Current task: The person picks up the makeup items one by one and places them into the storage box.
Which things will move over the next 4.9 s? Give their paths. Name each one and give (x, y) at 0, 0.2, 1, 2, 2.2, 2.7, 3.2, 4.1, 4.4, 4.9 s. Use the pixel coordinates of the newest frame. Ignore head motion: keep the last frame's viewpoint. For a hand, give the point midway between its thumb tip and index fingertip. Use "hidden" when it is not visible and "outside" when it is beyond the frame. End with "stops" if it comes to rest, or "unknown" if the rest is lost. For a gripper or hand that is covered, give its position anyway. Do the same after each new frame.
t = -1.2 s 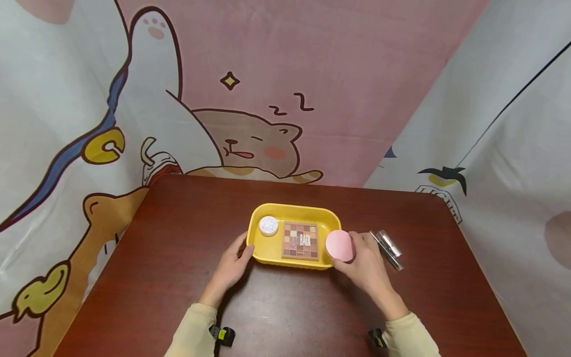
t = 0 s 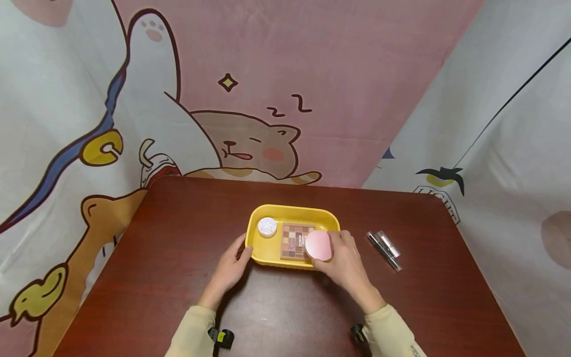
round pink compact: (319, 245) (316, 245) (307, 242) (294, 241) (292, 242) (286, 243) (281, 245) (266, 248) stops
right hand: (326, 249) (324, 249) (314, 245) (298, 244) (295, 244) (290, 244) (287, 245) (283, 250) stops

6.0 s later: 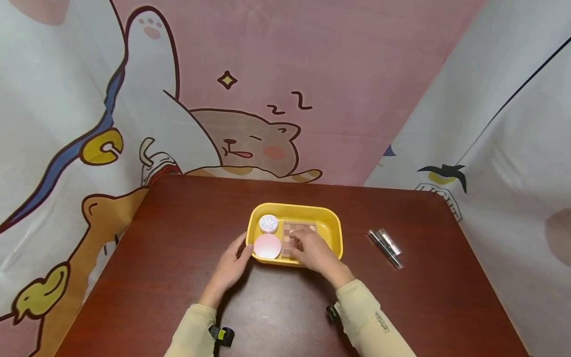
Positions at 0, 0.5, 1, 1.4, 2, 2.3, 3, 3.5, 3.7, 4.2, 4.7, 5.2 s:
right hand: (295, 246) (302, 244) (310, 238) (319, 236) (336, 236) (343, 235) (359, 242) (368, 244) (372, 244) (385, 247) (396, 252) (399, 256)

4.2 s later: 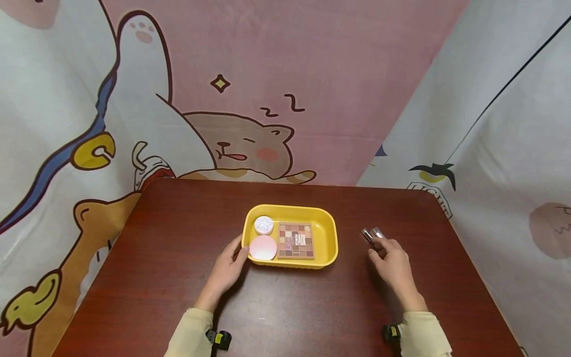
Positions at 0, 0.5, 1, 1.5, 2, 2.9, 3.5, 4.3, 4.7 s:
black makeup pencil in clear case: (375, 241) (375, 241) (379, 247) (377, 248) (376, 249) (369, 245) (364, 242) (357, 236) (350, 234)
right hand: (379, 245) (390, 249) (393, 254) (395, 258) (390, 260) (383, 256) (378, 253) (371, 250) (365, 249)

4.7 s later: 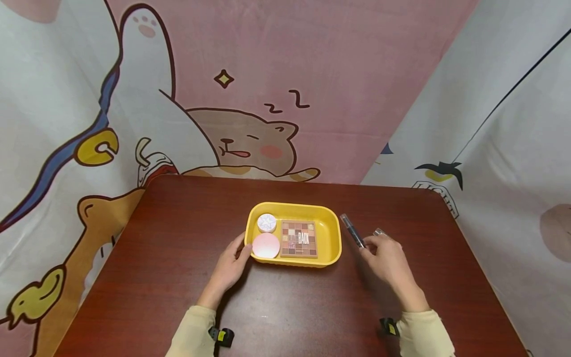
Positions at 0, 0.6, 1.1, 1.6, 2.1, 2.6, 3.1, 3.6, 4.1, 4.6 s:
black makeup pencil in clear case: (355, 234) (346, 233) (337, 233) (332, 232) (327, 233) (325, 235) (322, 235) (318, 233) (317, 229) (317, 228)
right hand: (369, 249) (358, 246) (350, 245) (344, 243) (338, 245) (336, 246) (335, 244) (332, 245) (329, 245) (327, 244)

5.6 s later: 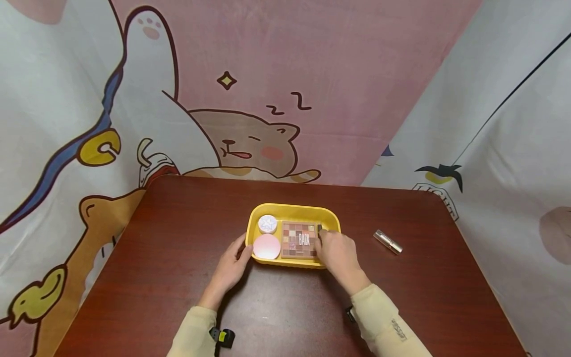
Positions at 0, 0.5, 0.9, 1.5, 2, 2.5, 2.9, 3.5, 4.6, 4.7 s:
right hand: (326, 241) (328, 238) (336, 233) (352, 231) (363, 233) (372, 234) (380, 237) (390, 240) (401, 249) (401, 249)

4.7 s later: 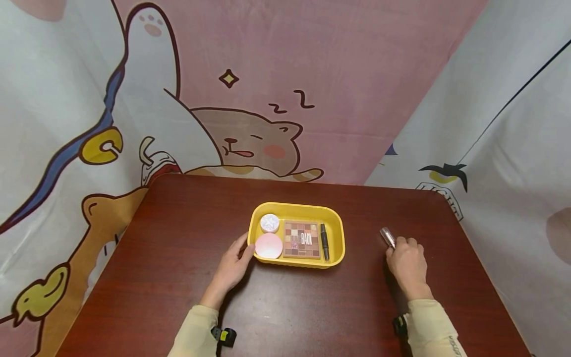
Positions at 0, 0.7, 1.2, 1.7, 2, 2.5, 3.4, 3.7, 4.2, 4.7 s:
silver lipstick tube: (389, 239) (389, 241) (381, 238) (378, 236) (375, 233) (367, 229) (350, 225) (344, 225) (337, 229) (329, 231)
right hand: (404, 249) (404, 252) (395, 248) (393, 245) (389, 242) (383, 237) (367, 234) (362, 235) (355, 236) (348, 239)

